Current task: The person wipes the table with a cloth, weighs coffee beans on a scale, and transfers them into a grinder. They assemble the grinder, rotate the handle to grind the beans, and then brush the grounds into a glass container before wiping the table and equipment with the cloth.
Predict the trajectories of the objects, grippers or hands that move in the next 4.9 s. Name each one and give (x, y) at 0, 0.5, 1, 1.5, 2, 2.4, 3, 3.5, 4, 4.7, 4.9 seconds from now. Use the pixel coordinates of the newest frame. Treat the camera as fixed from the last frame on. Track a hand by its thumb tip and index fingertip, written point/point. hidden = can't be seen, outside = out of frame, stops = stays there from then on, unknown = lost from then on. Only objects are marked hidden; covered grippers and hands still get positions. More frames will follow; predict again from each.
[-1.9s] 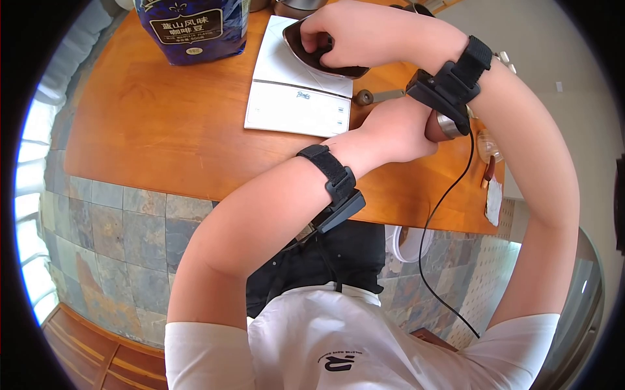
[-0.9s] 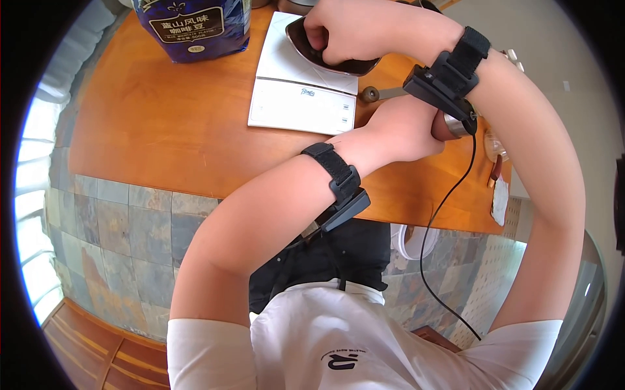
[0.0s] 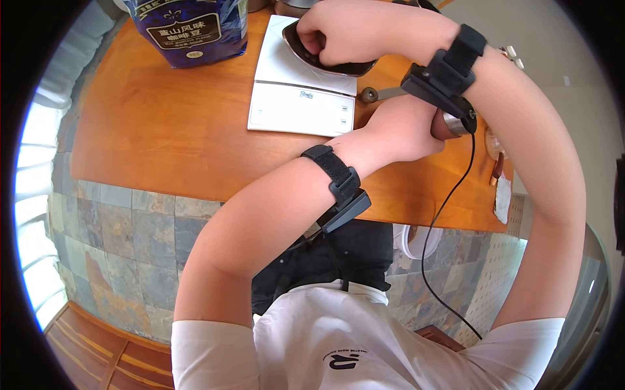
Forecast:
left hand: (438, 139)/(434, 122) (437, 138)/(440, 124) (440, 141)/(441, 118) (439, 142)/(435, 119) (443, 144)/(436, 103) (442, 143)/(437, 102) (438, 142)/(439, 115) (433, 136)/(438, 118) (435, 139)/(438, 121) (437, 136)/(435, 128) (439, 140)/(438, 123)
right hand: (329, 48)/(326, 49) (311, 48)/(327, 52) (320, 52)/(328, 43) (344, 39)/(348, 35) (491, 109)/(485, 101) (486, 108)/(476, 98) (357, 41)/(333, 38) (332, 43)/(322, 44) (339, 35)/(345, 46) (328, 46)/(324, 47) (328, 46)/(326, 47)

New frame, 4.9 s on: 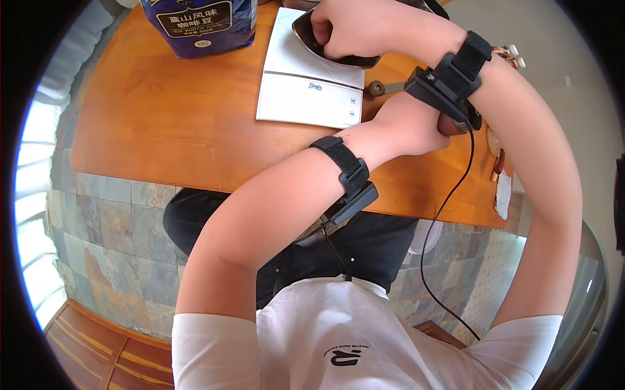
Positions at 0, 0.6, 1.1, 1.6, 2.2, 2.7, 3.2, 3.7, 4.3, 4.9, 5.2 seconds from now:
left hand: (444, 134)/(443, 118) (443, 131)/(443, 112) (445, 132)/(441, 126) (442, 137)/(448, 124) (445, 137)/(441, 100) (443, 136)/(437, 101) (442, 131)/(444, 101) (444, 136)/(442, 120) (442, 139)/(444, 114) (445, 139)/(441, 103) (446, 138)/(440, 102)
right hand: (338, 39)/(336, 40) (338, 40)/(332, 42) (330, 35)/(341, 39) (330, 32)/(343, 31) (492, 92)/(491, 82) (488, 99)/(483, 96) (363, 39)/(349, 37) (346, 39)/(339, 38) (340, 44)/(338, 40) (488, 108)/(488, 99) (488, 106)/(487, 106)

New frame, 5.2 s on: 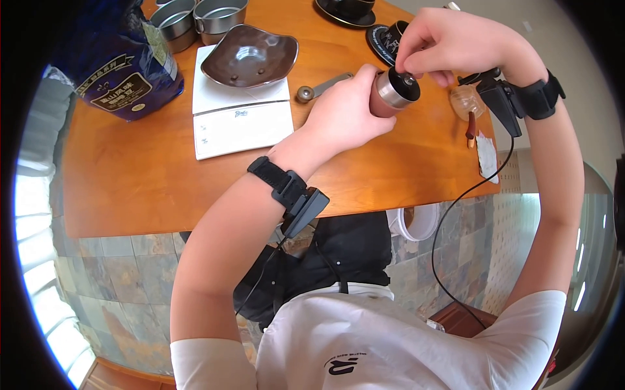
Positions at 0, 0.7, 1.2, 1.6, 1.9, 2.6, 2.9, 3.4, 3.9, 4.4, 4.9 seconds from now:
left hand: (391, 120)/(375, 84) (384, 118)/(380, 99) (385, 122)/(380, 86) (390, 121)/(380, 84) (390, 119)/(375, 85) (383, 121)/(377, 104) (385, 121)/(379, 103) (386, 121)/(381, 99) (385, 120)/(381, 96) (383, 119)/(377, 95) (388, 119)/(378, 84)
right hand: (417, 69)/(420, 71) (257, 59)/(262, 57) (255, 67)/(261, 61) (258, 38)/(260, 28) (402, 57)/(402, 55) (232, 59)/(228, 66) (229, 65)/(238, 66) (230, 71)/(240, 64) (239, 66)/(243, 61) (223, 67)/(226, 63) (311, 2)/outside

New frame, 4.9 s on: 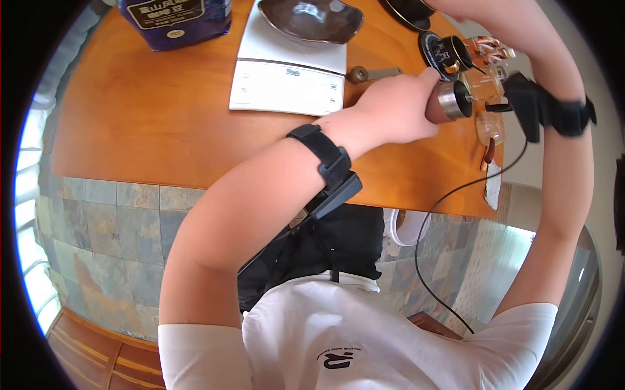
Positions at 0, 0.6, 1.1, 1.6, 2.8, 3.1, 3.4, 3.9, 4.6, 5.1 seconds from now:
steel and brown coffee grinder body: (447, 101) (427, 95) (435, 97) (446, 101) (433, 104) (424, 109) (427, 110) (430, 110) (449, 110) (451, 117)
round steel grinder lid: hidden hidden hidden hidden (489, 98) (468, 101) (476, 102) (489, 115) (460, 103) (456, 102)
left hand: (433, 124)/(431, 90) (421, 121)/(416, 86) (434, 125)/(429, 87) (441, 127)/(437, 86) (437, 131)/(438, 89) (433, 132)/(434, 90) (438, 134)/(437, 90) (435, 133)/(446, 91) (457, 117)/(446, 83) (461, 97)/(439, 84)
right hand: outside (460, 88)/(457, 85) (467, 87)/(456, 79) (449, 88)/(447, 75) (485, 114)/(502, 93) (457, 122)/(481, 107) (468, 124)/(488, 109) (481, 144)/(500, 114) (466, 123)/(464, 76) (482, 126)/(449, 76)

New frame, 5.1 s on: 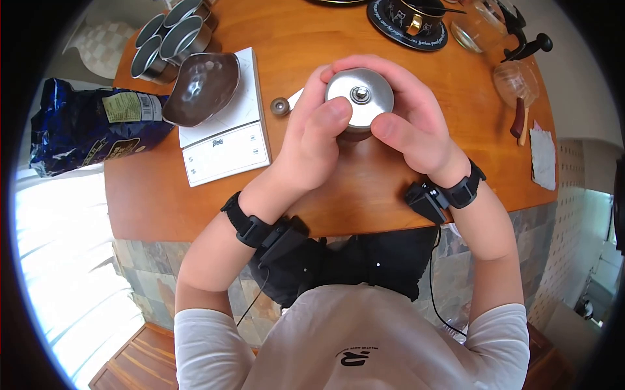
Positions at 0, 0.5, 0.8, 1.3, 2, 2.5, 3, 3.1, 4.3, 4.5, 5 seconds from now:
steel and brown coffee grinder body: (356, 125) (367, 178) (365, 174) (348, 148) (334, 130) (338, 126) (326, 117) (327, 121) (390, 166) (378, 166) (321, 165)
round steel grinder lid: (358, 97) (385, 180) (378, 167) (353, 129) (327, 103) (332, 100) (324, 92) (325, 97) (394, 153) (384, 147) (325, 112)
grinder crank handle with knob: (294, 99) (294, 99) (320, 94) (342, 76) (367, 92) (382, 78) (361, 98) (358, 100) (385, 248) (392, 270) (422, 381)
left hand: (340, 94)/(358, 72) (371, 177)/(393, 160) (363, 161)/(392, 152) (320, 100)/(366, 115) (282, 80)/(346, 95) (289, 81)/(349, 92) (284, 74)/(330, 80) (306, 89)/(337, 81) (369, 115)/(389, 151) (404, 177)/(417, 181) (326, 109)/(347, 123)
right hand: (382, 126)/(336, 65) (333, 97)/(317, 76) (349, 100)/(346, 84) (375, 84)/(360, 71) (387, 97)/(378, 81) (391, 92)/(388, 71) (381, 113)/(372, 94) (385, 114)/(373, 97) (340, 293)/(344, 295) (322, 295)/(336, 289) (445, 312)/(468, 321)

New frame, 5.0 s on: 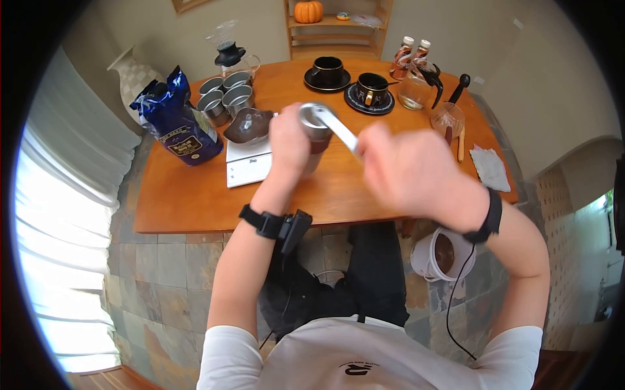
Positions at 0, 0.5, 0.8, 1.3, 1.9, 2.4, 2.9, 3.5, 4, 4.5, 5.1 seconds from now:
steel and brown coffee grinder body: (314, 139) (317, 150) (318, 156) (350, 166) (330, 138) (331, 145) (351, 154) (374, 165) (323, 135) (314, 131) (379, 172)
round steel grinder lid: (316, 118) (362, 134) (315, 130) (353, 150) (331, 122) (335, 134) hidden hidden (326, 127) (317, 123) (382, 168)
grinder crank handle with knob: (341, 130) (345, 123) (347, 121) (368, 116) (356, 143) (350, 157) hidden hidden (334, 118) (354, 112) (389, 125)
left hand: (316, 113)/(325, 126) (322, 134)/(328, 140) (300, 118)/(328, 131) (335, 126)/(351, 138) (336, 121)/(340, 128) (328, 124)/(339, 139) (358, 148)/(357, 152) (361, 139)/(359, 151) (315, 115)/(321, 131) (303, 107)/(318, 121) (365, 143)/(373, 154)
right hand: (365, 159)/(368, 146) (329, 167)/(321, 146) (381, 107)/(383, 103) (366, 82)/(369, 76) (384, 165)/(379, 158) (365, 185)/(360, 179) (336, 176)/(327, 167) (335, 96)/(347, 87) (352, 154)/(341, 138) (386, 115)/(387, 105) (384, 97)/(384, 85)

